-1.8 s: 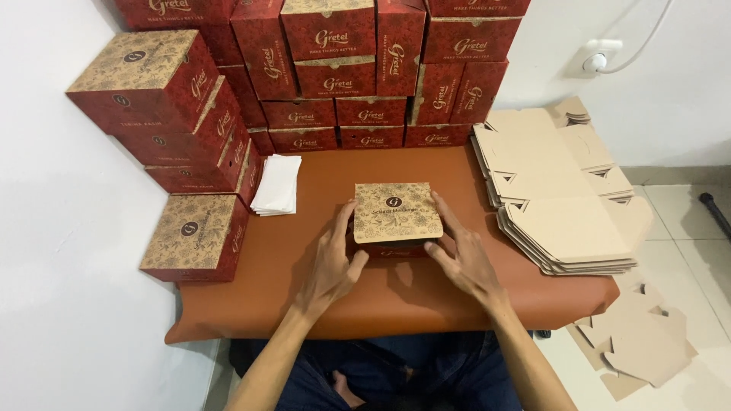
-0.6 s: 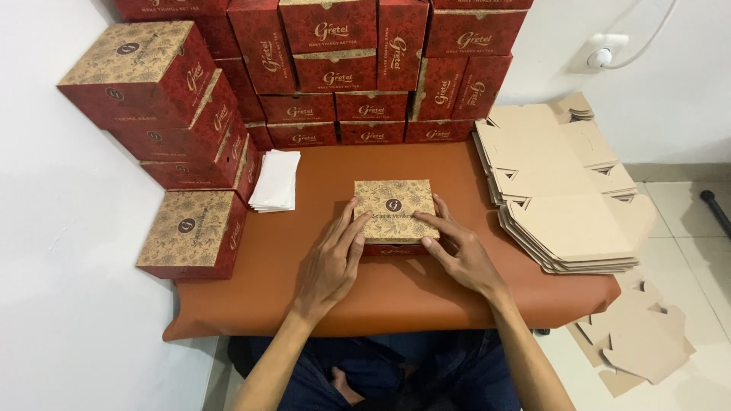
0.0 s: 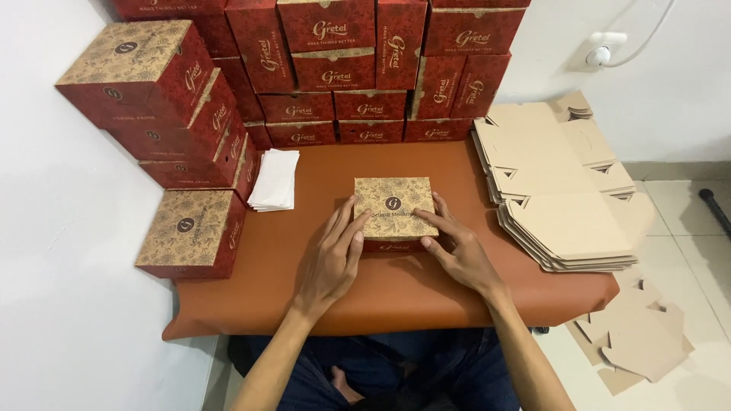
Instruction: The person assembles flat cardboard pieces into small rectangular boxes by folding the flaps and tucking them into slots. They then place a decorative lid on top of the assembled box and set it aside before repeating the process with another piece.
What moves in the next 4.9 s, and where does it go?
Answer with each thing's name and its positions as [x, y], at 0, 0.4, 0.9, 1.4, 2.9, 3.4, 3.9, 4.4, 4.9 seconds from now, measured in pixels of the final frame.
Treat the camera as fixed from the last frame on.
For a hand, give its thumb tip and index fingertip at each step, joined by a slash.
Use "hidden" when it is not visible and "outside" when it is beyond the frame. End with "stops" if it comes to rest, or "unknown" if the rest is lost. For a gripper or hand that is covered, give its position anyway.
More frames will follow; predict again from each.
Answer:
red box with tan floral lid: [394, 212] [395, 212] [394, 211] [392, 211] [391, 212] [384, 218] [366, 224] [204, 224] [163, 211]
left hand: [360, 234]/[373, 213] [383, 214]/[384, 185] [394, 201]/[377, 173] [393, 209]/[378, 173] [398, 210]/[382, 173] [384, 213]/[365, 180] [367, 267]/[347, 220] [241, 266]/[193, 235] [213, 244]/[141, 227]
right hand: [420, 238]/[412, 209] [424, 230]/[412, 211] [402, 185]/[406, 181] [399, 188]/[407, 172] [404, 204]/[407, 175] [412, 224]/[414, 194] [408, 240]/[394, 213] [262, 208]/[239, 197] [223, 193]/[205, 176]

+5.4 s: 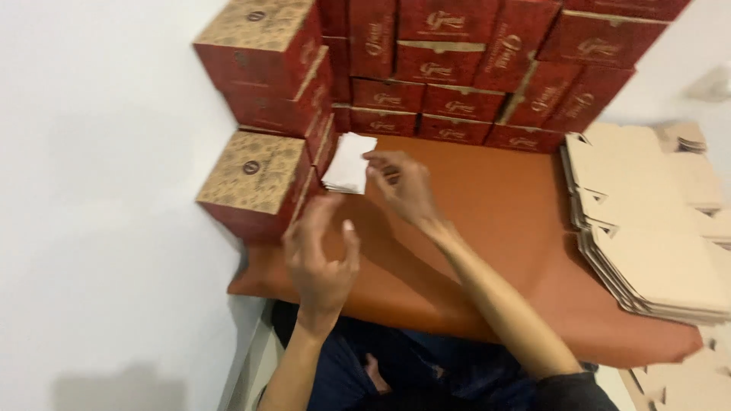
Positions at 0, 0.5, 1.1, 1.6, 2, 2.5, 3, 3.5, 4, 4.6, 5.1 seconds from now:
flat die-cut cardboard box blank: [642, 217] [642, 217] [648, 212] [664, 207] [686, 206] [728, 206] [709, 262] [490, 240] [470, 233] stops
left hand: [345, 221]/[337, 197] [565, 210]/[559, 208] [588, 202]/[577, 201] [605, 186]/[602, 188] [634, 165]/[632, 168] [703, 161]/[688, 169] [604, 229]/[606, 232] [412, 234]/[413, 224] [405, 231]/[403, 224] [471, 293]/[451, 241] [469, 290]/[455, 236]
right hand: [368, 170]/[365, 154] [714, 211]/[709, 203] [712, 211]/outside outside outside outside outside [562, 225]/[581, 212] [524, 217]/[553, 202] [529, 295]/[554, 270] [523, 302]/[557, 275]

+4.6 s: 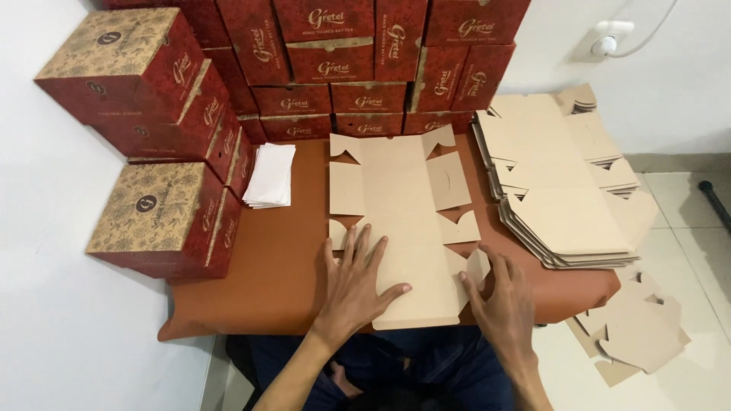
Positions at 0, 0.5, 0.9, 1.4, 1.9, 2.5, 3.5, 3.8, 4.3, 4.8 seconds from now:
left hand: [410, 285]/[385, 236] [407, 282]/[386, 231] [406, 281]/[386, 233] [370, 267]/[345, 242] [400, 306]/[372, 257] [414, 307]/[399, 268] [375, 303]/[378, 274] [400, 315]/[380, 280] [401, 301]/[380, 282] [383, 296]/[379, 283]
right hand: [463, 275]/[482, 245] [457, 284]/[483, 251] [435, 294]/[439, 260] [430, 290]/[421, 269] [429, 284]/[426, 274] [428, 284]/[426, 272] [464, 293]/[443, 280] [428, 321]/[438, 284] [431, 294]/[444, 250] [431, 245]/[451, 206]

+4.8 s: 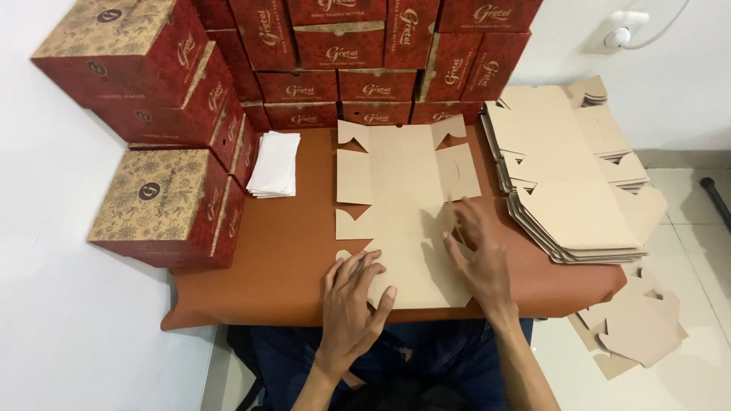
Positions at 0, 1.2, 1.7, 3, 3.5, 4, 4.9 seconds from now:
flat die-cut cardboard box blank: [405, 211] [409, 209] [411, 208] [401, 230] [406, 205] [400, 194] [397, 196]
left hand: [393, 289]/[388, 276] [413, 252]/[395, 221] [410, 257]/[396, 225] [348, 305]/[363, 259] [364, 235]/[357, 213] [358, 186]/[343, 163] [357, 198]/[370, 181]
right hand: [440, 238]/[461, 199] [418, 248]/[421, 223] [418, 249]/[414, 223] [460, 305]/[442, 275] [465, 203]/[480, 199] [437, 173]/[458, 166] [416, 187]/[410, 175]

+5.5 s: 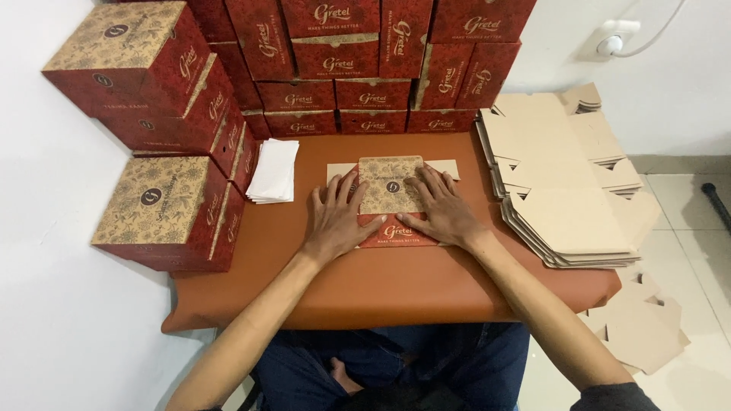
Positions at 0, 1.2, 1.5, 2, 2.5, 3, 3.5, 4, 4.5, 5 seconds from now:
flat die-cut cardboard box blank: [393, 203] [393, 199] [390, 191] [391, 198] [392, 207] [390, 208] [392, 207] [389, 209] [389, 205] [386, 226]
left hand: [384, 219]/[367, 185] [369, 215]/[346, 155] [358, 202]/[339, 150] [344, 209]/[355, 196] [353, 235]/[366, 221] [427, 372]/[470, 360] outside [403, 261]/[416, 225] [424, 266]/[421, 239] [390, 264]/[365, 240]
right hand: [397, 217]/[405, 182] [424, 212]/[429, 160] [427, 194]/[440, 163] [440, 202]/[433, 189] [414, 216]/[417, 219] [405, 221]/[413, 218] [405, 221]/[412, 218] [415, 193]/[413, 184] [396, 175]/[370, 173] [444, 202]/[417, 204]

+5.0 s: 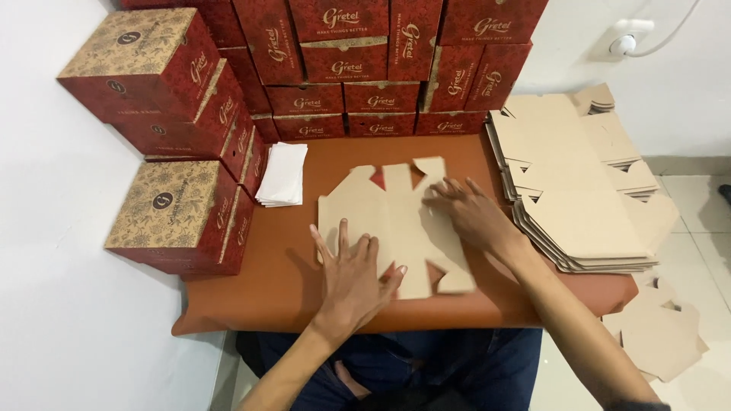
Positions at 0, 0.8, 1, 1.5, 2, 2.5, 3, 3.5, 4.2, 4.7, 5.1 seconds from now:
flat die-cut cardboard box blank: [395, 229] [403, 225] [403, 222] [400, 216] [400, 214] [398, 214] [401, 215] [402, 217] [401, 215] [399, 218] [399, 224]
left hand: [400, 268]/[374, 243] [363, 196]/[379, 181] [357, 190]/[377, 167] [389, 218]/[383, 193] [400, 275]/[387, 234] [352, 274]/[322, 251] [408, 299]/[389, 262] [409, 297]/[395, 268] [355, 279]/[332, 244] [396, 318]/[392, 252] [392, 298]/[387, 271]
right hand: [454, 205]/[427, 207] [423, 285]/[428, 264] [425, 284]/[427, 260] [448, 271]/[478, 238] [413, 294]/[420, 255] [414, 293]/[412, 266] [413, 294]/[412, 265] [414, 293]/[411, 265] [457, 281]/[460, 254] [407, 299]/[412, 235] [415, 295]/[420, 259]

